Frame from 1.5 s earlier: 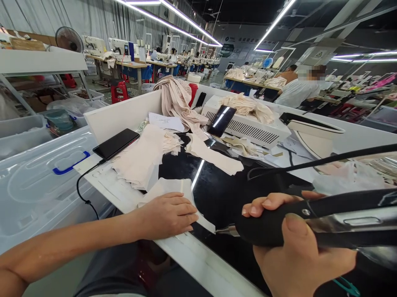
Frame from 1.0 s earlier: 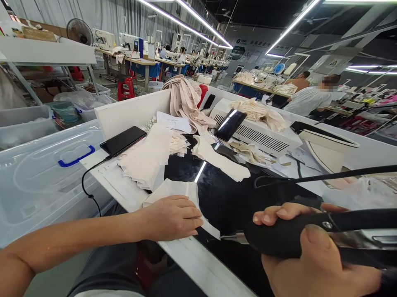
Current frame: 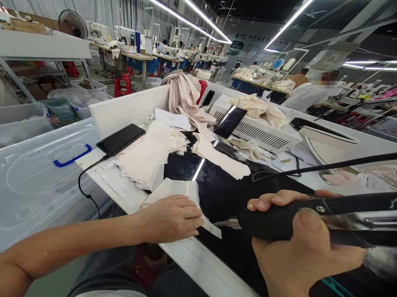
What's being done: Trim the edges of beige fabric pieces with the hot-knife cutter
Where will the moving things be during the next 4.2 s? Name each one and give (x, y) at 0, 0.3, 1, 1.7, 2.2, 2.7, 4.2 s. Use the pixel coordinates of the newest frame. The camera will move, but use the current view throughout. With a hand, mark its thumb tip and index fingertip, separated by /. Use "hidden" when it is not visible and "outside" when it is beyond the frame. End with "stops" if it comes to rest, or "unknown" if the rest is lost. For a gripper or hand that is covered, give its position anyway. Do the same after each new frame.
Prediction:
black hot-knife cutter: (326, 220) (324, 216) (322, 221) (340, 220) (343, 202) (308, 191) (300, 185)
beige fabric piece: (177, 195) (176, 194) (176, 193) (182, 194) (189, 205) (175, 215) (173, 216)
left hand: (201, 230)/(199, 223) (200, 228)/(198, 222) (199, 227)/(197, 221) (189, 216)/(197, 210) (188, 218)/(178, 222) (195, 211)/(211, 198) (194, 215)/(201, 204)
right hand: (280, 195)/(312, 194) (271, 193)/(305, 192) (274, 196)/(302, 195) (277, 194)/(306, 195) (292, 182)/(303, 185) (263, 176)/(275, 185) (258, 171)/(271, 178)

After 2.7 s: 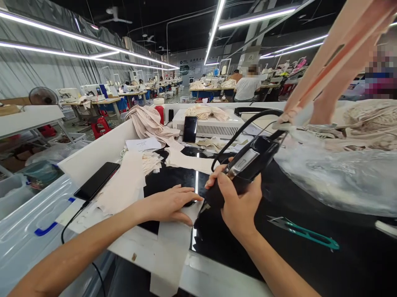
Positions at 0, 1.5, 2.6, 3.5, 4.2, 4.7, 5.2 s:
black hot-knife cutter: (243, 167) (235, 165) (237, 169) (233, 169) (231, 167) (230, 169) (247, 165)
left hand: (192, 224)/(201, 204) (191, 229)/(196, 214) (192, 230)/(196, 214) (189, 227)/(192, 219) (190, 228)/(193, 220) (190, 228)/(194, 215) (183, 227)/(176, 231)
right hand: (212, 168)/(226, 171) (206, 166)/(221, 166) (206, 173)/(219, 170) (203, 173)/(217, 170) (203, 171)/(216, 170) (200, 175)/(211, 175) (213, 168)/(230, 165)

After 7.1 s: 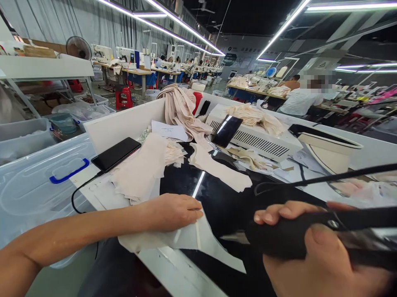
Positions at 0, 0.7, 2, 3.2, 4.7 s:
black hot-knife cutter: hidden (294, 185) (315, 202) (330, 213) (352, 240)
beige fabric piece: (183, 236) (187, 237) (187, 237) (188, 236) (184, 220)
left hand: (190, 212)/(193, 218) (192, 215)/(194, 219) (198, 229)/(195, 225) (190, 228)/(200, 230) (197, 240)/(207, 246)

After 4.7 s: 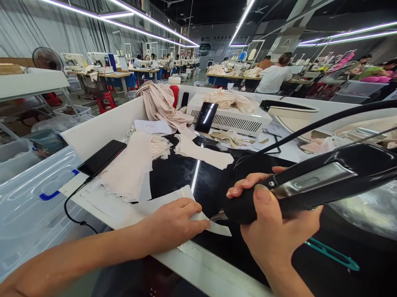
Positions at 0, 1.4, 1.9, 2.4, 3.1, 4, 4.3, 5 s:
black hot-knife cutter: hidden (347, 172) (379, 189) stops
beige fabric piece: (180, 206) (189, 217) (199, 185) (204, 151) stops
beige fabric piece: (130, 165) (130, 165) (130, 165) (130, 165) (130, 165) (168, 195) (153, 222) (137, 253)
left hand: (194, 221)/(204, 224) (197, 210)/(193, 210) (205, 162)/(206, 160) (199, 138)/(193, 134) (161, 143)/(156, 139) (172, 196)/(165, 193) (182, 196)/(169, 183) (186, 184)/(168, 194)
right hand: (249, 176)/(272, 173) (276, 189)/(319, 176) (192, 200)/(190, 193) (219, 143)/(220, 149) (208, 162)/(206, 160) (180, 168)/(178, 170) (183, 173)/(181, 172) (179, 211)/(174, 197)

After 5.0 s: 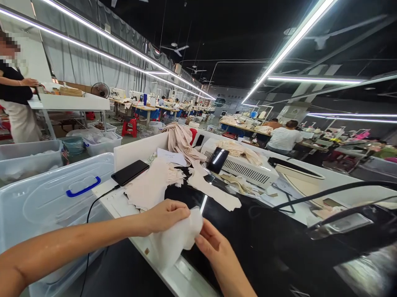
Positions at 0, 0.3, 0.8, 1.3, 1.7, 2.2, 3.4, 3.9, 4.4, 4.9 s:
black hot-knife cutter: (347, 235) (347, 235) (347, 235) (347, 235) (347, 235) (347, 235) (347, 235) (347, 235) (312, 232) (284, 229)
beige fabric piece: (176, 235) (175, 253) (160, 266) (138, 276) outside hidden (207, 219) (201, 221) (197, 217) (196, 216)
left hand: (197, 213)/(178, 220) (195, 221)/(175, 223) (188, 225)/(177, 231) (175, 221)/(162, 223) (182, 227)/(168, 229) (190, 207)/(181, 214) (203, 251)/(196, 243) (200, 253)/(194, 249) (205, 254)/(197, 253) (205, 250)/(203, 256)
right hand: (189, 235)/(182, 225) (179, 262)/(174, 259) (166, 266)/(165, 268) (150, 274)/(171, 282) (150, 287)/(170, 292) (177, 230)/(191, 248) (227, 225)/(205, 209) unknown

